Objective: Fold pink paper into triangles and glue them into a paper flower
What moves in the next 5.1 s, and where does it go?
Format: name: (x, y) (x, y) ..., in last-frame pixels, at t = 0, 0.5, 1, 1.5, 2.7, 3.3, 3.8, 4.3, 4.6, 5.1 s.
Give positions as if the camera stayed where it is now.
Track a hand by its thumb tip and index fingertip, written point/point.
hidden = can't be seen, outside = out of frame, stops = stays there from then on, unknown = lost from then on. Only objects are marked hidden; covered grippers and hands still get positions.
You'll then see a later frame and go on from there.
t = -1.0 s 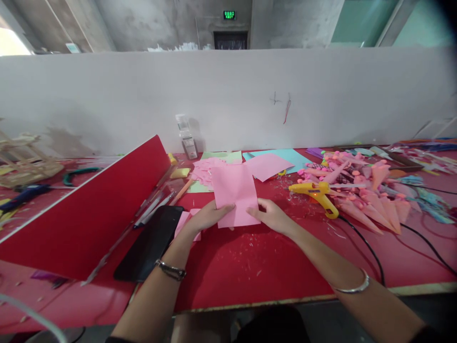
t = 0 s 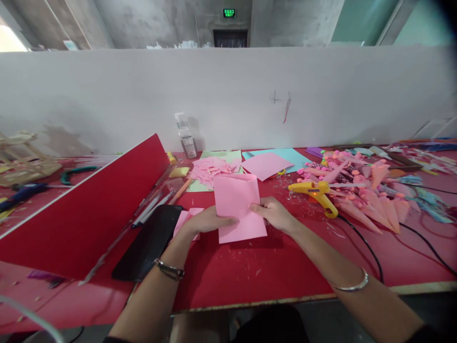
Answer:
pink paper sheet: (239, 208) (240, 212) (240, 212) (240, 216) (240, 212) (258, 245) (252, 235) (236, 218) (235, 218) (240, 225)
left hand: (238, 221)/(238, 213) (238, 210)/(239, 208) (238, 211)/(237, 210) (239, 215)/(239, 212) (238, 211)/(239, 210) (241, 207)/(241, 216) (239, 207)/(227, 218) (224, 197)/(221, 205) (222, 194)/(218, 205) (228, 203)/(232, 190)
right hand: (249, 207)/(253, 216) (249, 206)/(247, 214) (250, 202)/(252, 212) (255, 196)/(259, 207) (258, 194)/(256, 200) (253, 217)/(258, 222) (257, 212)/(258, 215) (263, 200)/(263, 204) (266, 196)/(265, 202) (252, 203)/(253, 209)

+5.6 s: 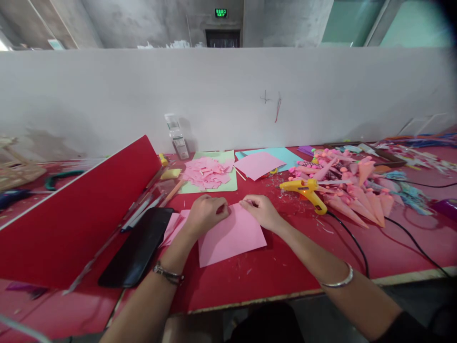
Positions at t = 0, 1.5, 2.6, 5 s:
pink paper sheet: (231, 235) (233, 232) (223, 226) (237, 214)
left hand: (224, 208)/(223, 212) (224, 206)/(220, 213) (215, 198)/(209, 205) (205, 190)/(210, 182)
right hand: (242, 203)/(250, 212) (248, 210)/(247, 212) (243, 202)/(243, 209) (258, 193)/(250, 192)

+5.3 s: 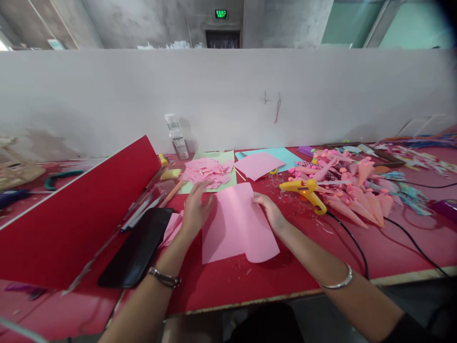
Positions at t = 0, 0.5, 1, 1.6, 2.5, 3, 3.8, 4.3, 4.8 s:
pink paper sheet: (237, 223) (224, 232) (225, 227) (224, 225) (247, 203) (252, 197) (264, 186) (242, 210) (240, 206)
pink paper half sheet: hidden hidden hidden hidden (208, 219) (207, 217) (208, 215) (214, 238) (216, 242)
left hand: (212, 196)/(215, 183) (215, 192)/(214, 203) (208, 189)/(202, 202) (204, 188)/(197, 202) (196, 186)/(194, 197) (192, 186)/(189, 198) (190, 186)/(190, 195) (215, 193)/(213, 182) (226, 199)/(214, 176)
right hand: (252, 200)/(243, 200) (245, 200)/(241, 199) (246, 197)/(246, 205) (247, 197)/(245, 205) (262, 184)/(261, 194) (271, 180)/(273, 193) (291, 168)/(291, 184) (254, 191)/(253, 178) (264, 197)/(247, 185)

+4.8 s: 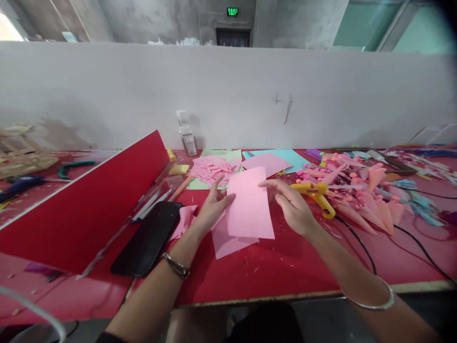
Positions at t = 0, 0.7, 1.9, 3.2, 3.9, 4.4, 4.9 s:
pink paper sheet: (250, 204) (268, 234) (271, 244) (272, 241) (272, 243) (273, 238) (274, 238)
pink paper half sheet: (225, 238) (218, 217) (212, 231) stops
left hand: (236, 196)/(224, 174) (237, 255)/(241, 230) (275, 265)/(265, 227) (272, 275)/(275, 249) (271, 281)/(275, 250) (271, 283)/(274, 249) unknown
right hand: (276, 196)/(259, 184) (294, 245)/(282, 246) (270, 237)/(275, 239) (268, 229)/(276, 237) (267, 231)/(272, 236) (281, 249)/(270, 240) (301, 272)/(280, 264)

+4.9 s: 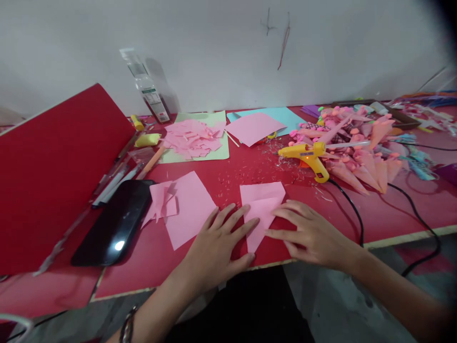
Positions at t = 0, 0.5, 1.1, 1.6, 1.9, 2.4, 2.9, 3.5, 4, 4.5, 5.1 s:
pink paper sheet: (260, 210) (260, 210) (260, 210) (268, 211) (268, 216) (269, 230) (265, 221) stops
right hand: (286, 240)/(265, 235) (300, 215)/(284, 202) (287, 222)/(271, 209) (286, 251)/(273, 220) (281, 259)/(270, 223) (284, 265)/(268, 235) (276, 243)/(270, 243) (270, 228)/(283, 234) (270, 227)/(278, 231) (270, 251)/(248, 243) (296, 262)/(279, 236)

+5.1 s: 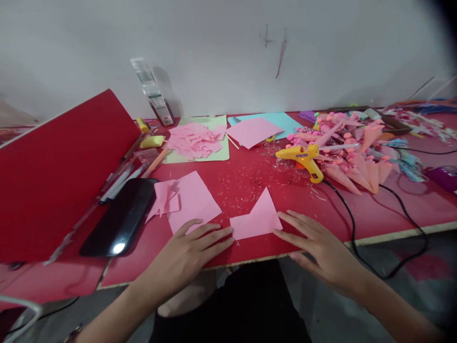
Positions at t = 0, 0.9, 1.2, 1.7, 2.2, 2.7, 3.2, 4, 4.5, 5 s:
pink paper sheet: (259, 219) (250, 202) (262, 228) (266, 230) (262, 230) (255, 210) (248, 209) (242, 205) (240, 205) (244, 223)
pink paper strip: hidden hidden hidden hidden hidden hidden (265, 214) (277, 218) (284, 220) (258, 191)
left hand: (211, 249)/(236, 241) (218, 241)/(234, 229) (247, 226)/(251, 210) (250, 223)/(254, 205) (251, 224)/(253, 204) (247, 218)/(252, 206) (245, 224)/(253, 206) (248, 224)/(257, 206) (248, 223)/(257, 206) (244, 189)/(247, 206)
right hand: (291, 256)/(275, 231) (273, 213)/(262, 219) (272, 206)/(259, 218) (266, 206)/(262, 205) (269, 214)/(263, 206) (273, 208)/(267, 196) (274, 212)/(264, 208) (283, 218)/(274, 220) (291, 217)/(281, 218) (264, 193)/(260, 189)

